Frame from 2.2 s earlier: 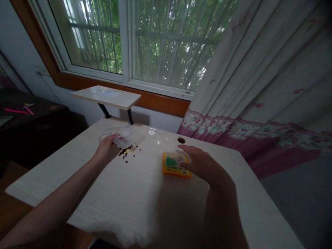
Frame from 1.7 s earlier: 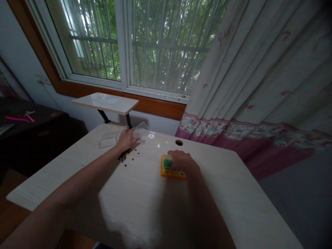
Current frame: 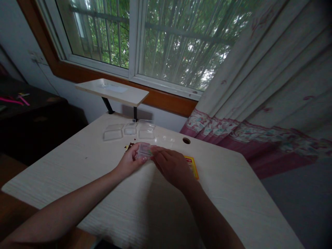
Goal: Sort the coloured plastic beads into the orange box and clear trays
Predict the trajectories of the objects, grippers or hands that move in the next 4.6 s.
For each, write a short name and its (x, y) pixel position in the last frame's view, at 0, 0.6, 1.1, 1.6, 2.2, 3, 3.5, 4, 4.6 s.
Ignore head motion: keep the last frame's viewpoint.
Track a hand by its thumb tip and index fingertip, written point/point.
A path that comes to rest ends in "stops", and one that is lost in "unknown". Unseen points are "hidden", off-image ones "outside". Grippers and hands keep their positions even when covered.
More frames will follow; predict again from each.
small clear hinged plastic box: (147, 151) (159, 167) (131, 144) (120, 140) (126, 142) (130, 141) (131, 138) (130, 137) (129, 136)
bunch of green beads: hidden (162, 174) (137, 149) (122, 143) (127, 145) (131, 150) stops
left hand: (147, 158)/(148, 147) (147, 178)/(155, 159) (122, 149)/(131, 135) (113, 144)/(119, 131) (123, 148)/(129, 131) (126, 149)/(132, 130) (127, 147)/(131, 129) (127, 145)/(130, 128) (126, 137)/(126, 125)
right hand: (153, 159)/(149, 152) (172, 146)/(168, 148) (184, 150)/(179, 143) (206, 155)/(198, 147) (204, 159)/(198, 150) stops

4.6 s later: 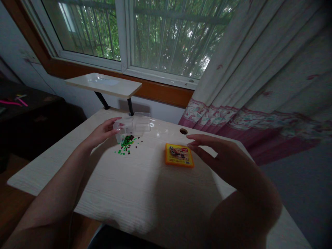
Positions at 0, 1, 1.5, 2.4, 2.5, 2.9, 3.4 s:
small clear hinged plastic box: (123, 129) (150, 149) (163, 131) (166, 128) (161, 127) stops
orange hinged box: (179, 155) (179, 155) (179, 155) (179, 155) (179, 155) (175, 153) (139, 140)
left hand: (120, 130)/(121, 118) (134, 161)/(143, 140) (131, 131)/(131, 126) (126, 128)/(126, 126) (127, 129)/(126, 127) (139, 140)/(139, 135) (139, 145)/(145, 140)
right hand: (194, 146)/(188, 138) (171, 141)/(173, 148) (175, 123)/(173, 129) (177, 133)/(177, 130) (179, 151)/(175, 137) (177, 166)/(173, 146) (138, 152)/(140, 138)

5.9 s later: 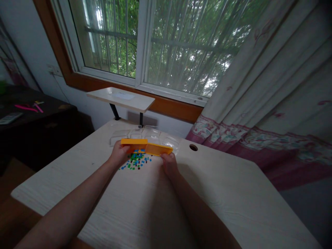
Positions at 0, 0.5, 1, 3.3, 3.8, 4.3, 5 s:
orange hinged box: (147, 147) (148, 148) (154, 144) hidden (126, 135) (125, 140) (126, 139)
left hand: (131, 146)/(132, 143) (135, 148)/(137, 145) (132, 144)/(134, 136) unknown
right hand: (161, 155)/(159, 150) (162, 153)/(159, 149) (164, 151)/(164, 148) (167, 146)/(160, 146) stops

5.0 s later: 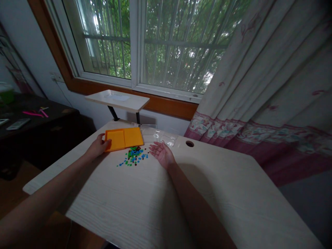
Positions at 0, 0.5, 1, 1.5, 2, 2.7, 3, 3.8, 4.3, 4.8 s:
orange hinged box: (124, 138) (123, 139) (121, 136) (118, 133) (124, 140) (125, 142) (126, 144) (123, 144) (115, 139) (119, 141)
right hand: (162, 142)/(155, 143) (162, 142)/(155, 143) (161, 142)/(155, 143) (161, 142)/(155, 143) (161, 143)/(154, 143) (167, 139)/(161, 138) (189, 132)/(185, 131) (217, 171)/(210, 170) stops

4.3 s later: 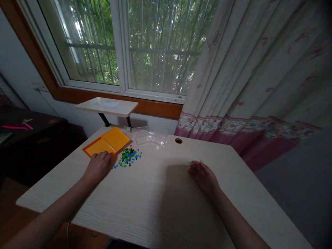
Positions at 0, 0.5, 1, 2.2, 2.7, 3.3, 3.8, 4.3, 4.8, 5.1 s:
orange hinged box: (108, 144) (113, 145) (113, 149) stops
left hand: (110, 161)/(110, 160) (113, 160)/(112, 159) (160, 183)/(166, 166) (161, 189)/(170, 175) unknown
right hand: (199, 162)/(194, 162) (200, 162)/(195, 162) (172, 183)/(175, 168) (169, 189)/(170, 172) (169, 189)/(170, 172) unknown

